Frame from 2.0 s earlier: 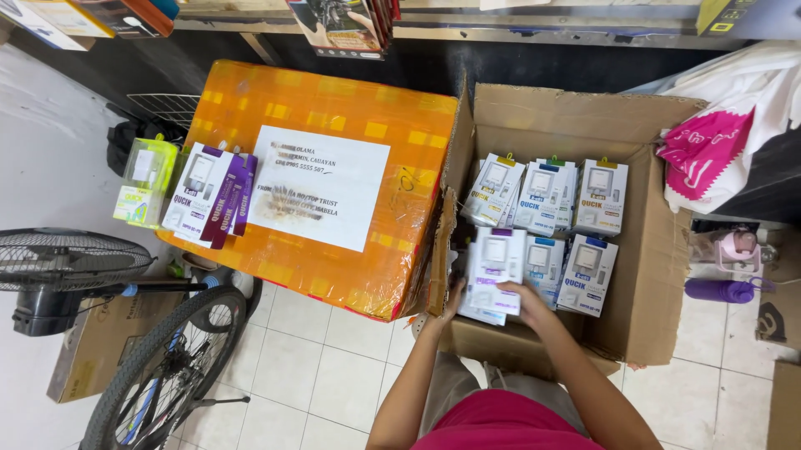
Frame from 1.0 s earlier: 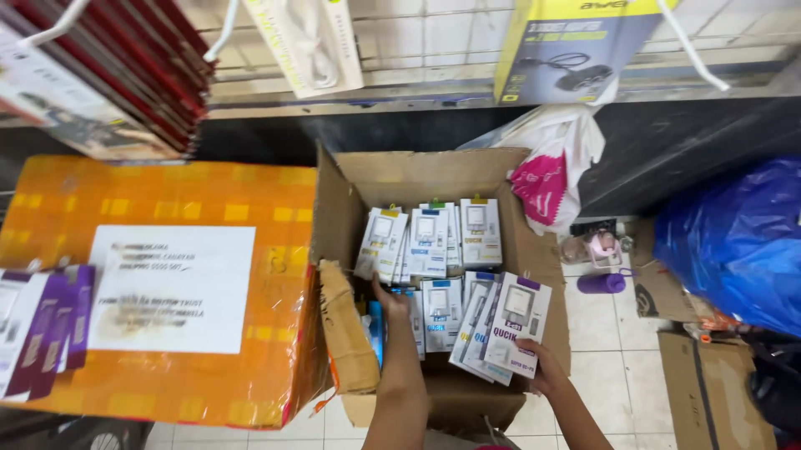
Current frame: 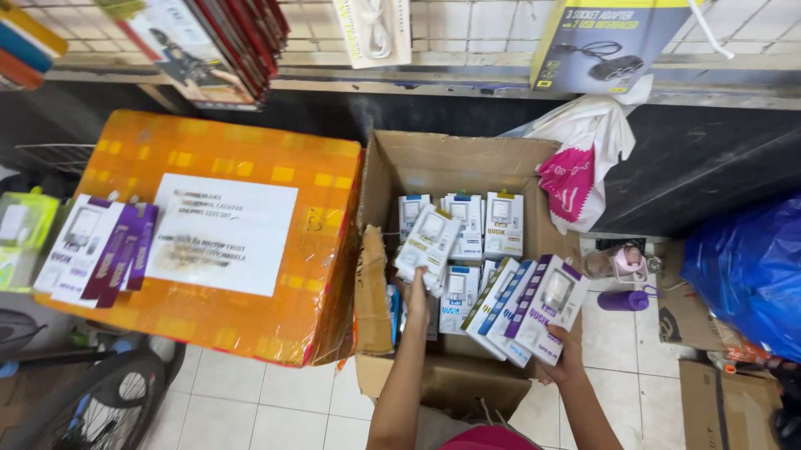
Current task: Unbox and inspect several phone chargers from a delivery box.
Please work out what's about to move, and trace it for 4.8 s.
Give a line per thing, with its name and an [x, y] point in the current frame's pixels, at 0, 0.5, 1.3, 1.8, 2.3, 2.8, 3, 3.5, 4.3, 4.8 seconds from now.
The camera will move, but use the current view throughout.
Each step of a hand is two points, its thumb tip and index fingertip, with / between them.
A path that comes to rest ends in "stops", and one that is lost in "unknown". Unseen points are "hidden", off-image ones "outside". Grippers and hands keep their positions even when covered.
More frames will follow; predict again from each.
white and purple charger box: [548, 309] [581, 317] [188, 299] [112, 263] [63, 260] outside outside outside outside outside
white and blue charger box: [513, 315] [536, 313] [148, 316] [73, 302] [25, 296] outside outside outside outside outside
white and yellow charger box: [489, 307] [512, 287] [197, 293] [140, 282] [110, 277] [31, 261] [1, 260] [11, 262] [30, 249] [30, 249]
white and yellow charger box: [428, 245] [457, 286] [111, 291] [90, 273] [79, 271] [78, 311] [34, 311] outside hidden hidden
left hand: [423, 268]/[398, 266] [459, 324]/[423, 285] [134, 322]/[136, 307] [114, 302]/[127, 295] [113, 308]/[121, 302] [102, 319]/[126, 299] [58, 324]/[89, 301] [28, 319]/[59, 308] outside outside
right hand: [549, 327]/[540, 311] [593, 336]/[578, 301] [259, 299]/[252, 278] [178, 261]/[183, 250] [150, 262]/[152, 249] [58, 255]/[82, 241] [10, 249]/[46, 236] [14, 254]/[66, 237] [77, 279]/[132, 245] [140, 269]/[172, 243]

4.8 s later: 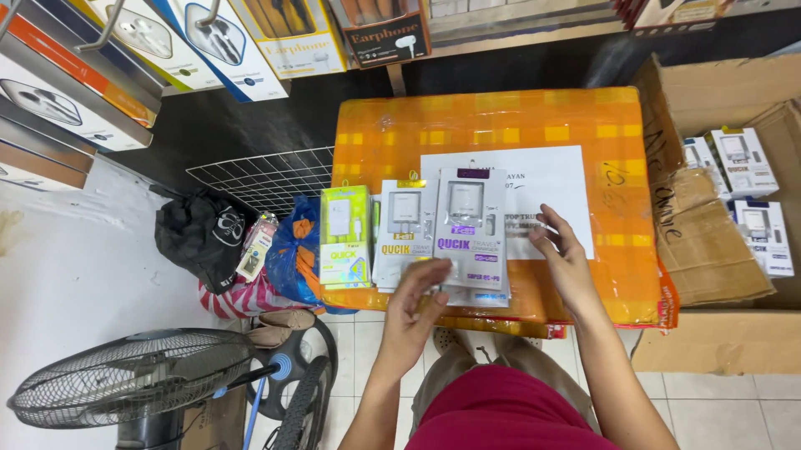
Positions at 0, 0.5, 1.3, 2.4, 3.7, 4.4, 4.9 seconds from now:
white and purple charger box: [471, 229] [471, 232] [564, 224] [579, 219] [568, 190] [598, 178] [595, 174]
left hand: [447, 298]/[451, 266] [482, 297]/[430, 242] [505, 227]/[561, 215] [570, 211]/[551, 203] [544, 181]/[578, 185] [563, 172]/[598, 171] [596, 217]/[567, 155]
right hand: [534, 236]/[545, 207] [495, 186]/[494, 167] [590, 173]/[583, 152] [616, 270]/[627, 229] [591, 234]/[596, 189] [658, 180]/[650, 175] [668, 174]/[654, 172]

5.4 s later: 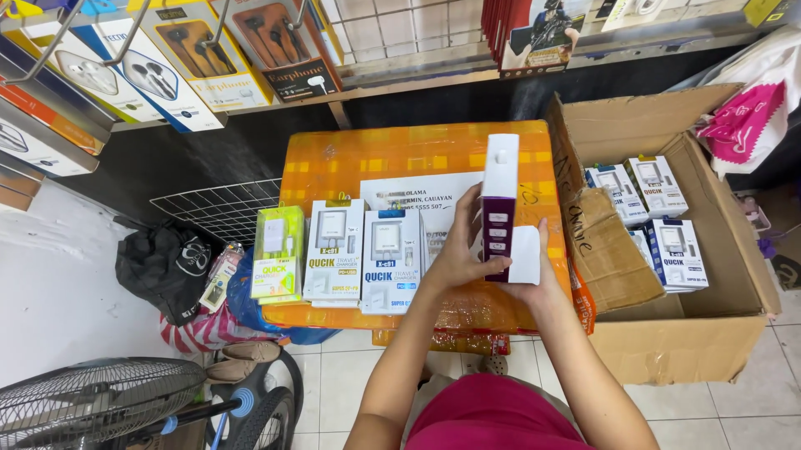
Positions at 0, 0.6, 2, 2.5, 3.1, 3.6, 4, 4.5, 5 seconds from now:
white and purple charger box: [501, 210] [436, 200] [476, 238] [495, 252] [496, 258] [487, 258] [494, 265] [511, 261] [522, 242]
white tray with charger and cable: hidden [486, 263] [591, 217] [552, 220] [497, 238] [487, 244] [499, 249] [515, 246] [526, 227]
left hand: [511, 266]/[480, 185] [437, 226]/[431, 193] [439, 229]/[465, 227] [472, 239]/[499, 243] [465, 244]/[461, 217] [456, 242]/[459, 220] [468, 244]/[480, 228] [486, 231]/[476, 221] [495, 215]/[482, 199]
right hand: [548, 219]/[494, 222] [522, 246]/[503, 240] [600, 273]/[647, 250] [574, 271]/[599, 255] [545, 273]/[540, 269] [524, 275]/[517, 248] [504, 285]/[536, 247] [537, 283]/[550, 238] [552, 253]/[557, 213]

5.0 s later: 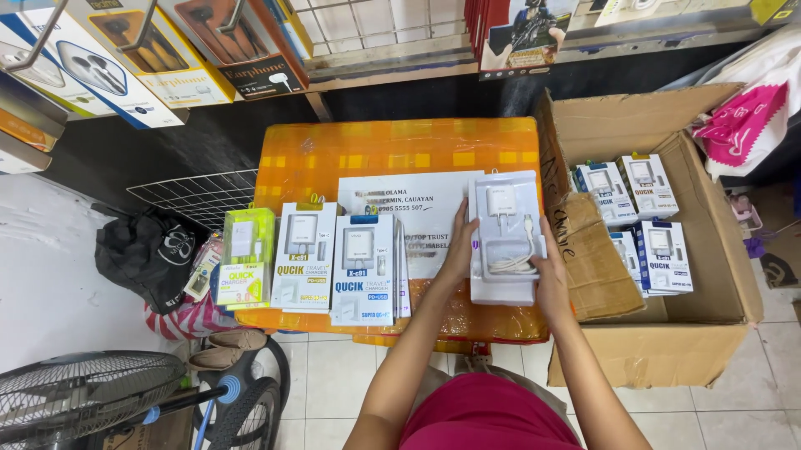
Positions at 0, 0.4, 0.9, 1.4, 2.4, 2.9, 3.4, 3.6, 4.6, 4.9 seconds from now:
white and purple charger box: [503, 245] [489, 196] [496, 169] [502, 165] [514, 169] stops
white and blue charger box: [363, 269] [363, 269] [363, 269] [363, 269] [363, 269] [367, 271] [375, 265] [404, 248] [478, 229] [438, 206]
white tray with charger and cable: [507, 231] [521, 174] [496, 150] [503, 146] [513, 148] stops
left hand: [476, 217]/[464, 198] [474, 176]/[467, 161] [484, 138]/[472, 130] [466, 140]/[471, 135] [419, 305]/[385, 287] [370, 334]/[367, 304] [385, 336]/[388, 306] [406, 323]/[410, 294] [443, 223]/[482, 219] [410, 208]/[455, 194]
right hand: [532, 260]/[539, 218] [546, 200]/[554, 169] [521, 167]/[524, 139] [525, 164]/[530, 137] [439, 216]/[434, 191] [385, 212]/[371, 217] [392, 203]/[379, 209] [429, 190]/[420, 191] [513, 177]/[503, 167] [475, 251]/[465, 223]

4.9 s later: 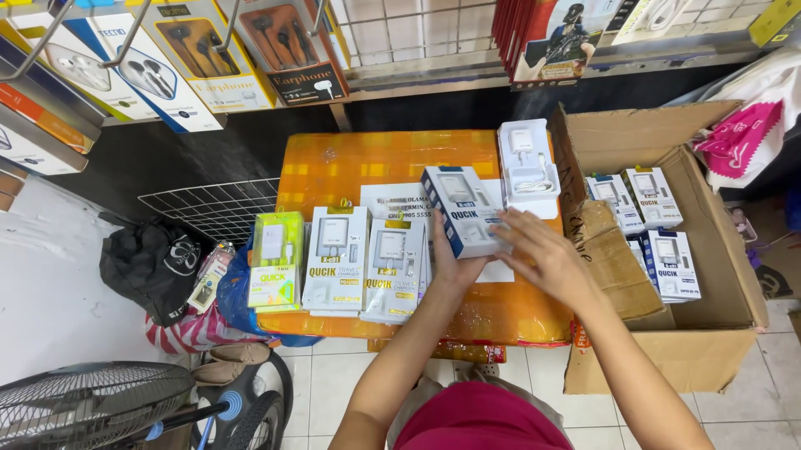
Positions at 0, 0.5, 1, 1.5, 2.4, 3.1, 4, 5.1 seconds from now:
white and blue charger box: [462, 211] [451, 222] [450, 221] [453, 227] [496, 210] [461, 197] [438, 205] [429, 185]
white tray with charger and cable: hidden hidden hidden hidden hidden hidden [482, 256] [539, 255]
left hand: [432, 214]/[475, 201] [433, 219]/[467, 214] [442, 221]/[462, 217] [447, 218]/[474, 217] [462, 221]/[489, 219] [481, 237]/[450, 208] [448, 230]/[432, 211] [448, 224]/[397, 186]
right hand: [503, 253]/[494, 225] [498, 266]/[486, 234] [492, 269]/[489, 239] [491, 269]/[496, 235] [523, 243]/[531, 216] [523, 255]/[495, 250] [519, 278]/[497, 265] [569, 297]/[582, 262]

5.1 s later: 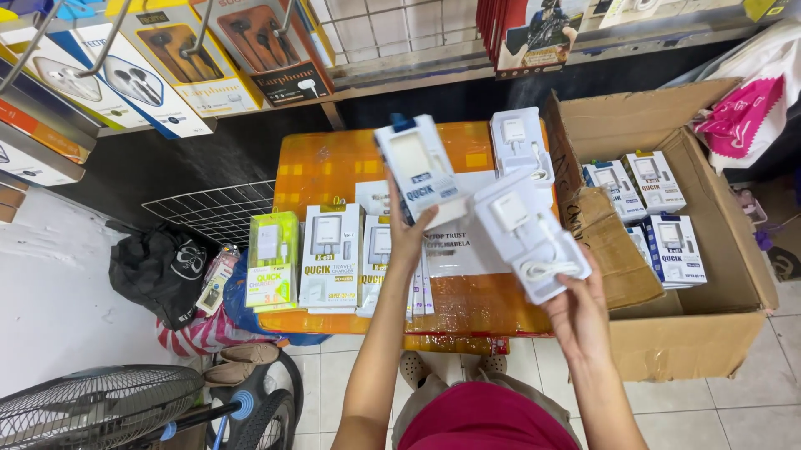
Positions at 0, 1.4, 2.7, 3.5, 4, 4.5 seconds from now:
white and blue charger box: [419, 171] [477, 235] [526, 281] [536, 271] hidden hidden
white tray with charger and cable: [531, 238] [487, 200] [529, 261] [535, 252] [522, 255] [522, 255]
left hand: [438, 210]/[387, 173] [455, 226]/[445, 201] [504, 270]/[491, 248] [516, 262]/[501, 244] [430, 326]/[418, 298] [387, 333]/[389, 310]
right hand: [561, 279]/[574, 243] [501, 243]/[523, 210] [566, 271]/[559, 256] [570, 258]/[566, 244] [522, 237]/[529, 207] [402, 228]/[398, 211]

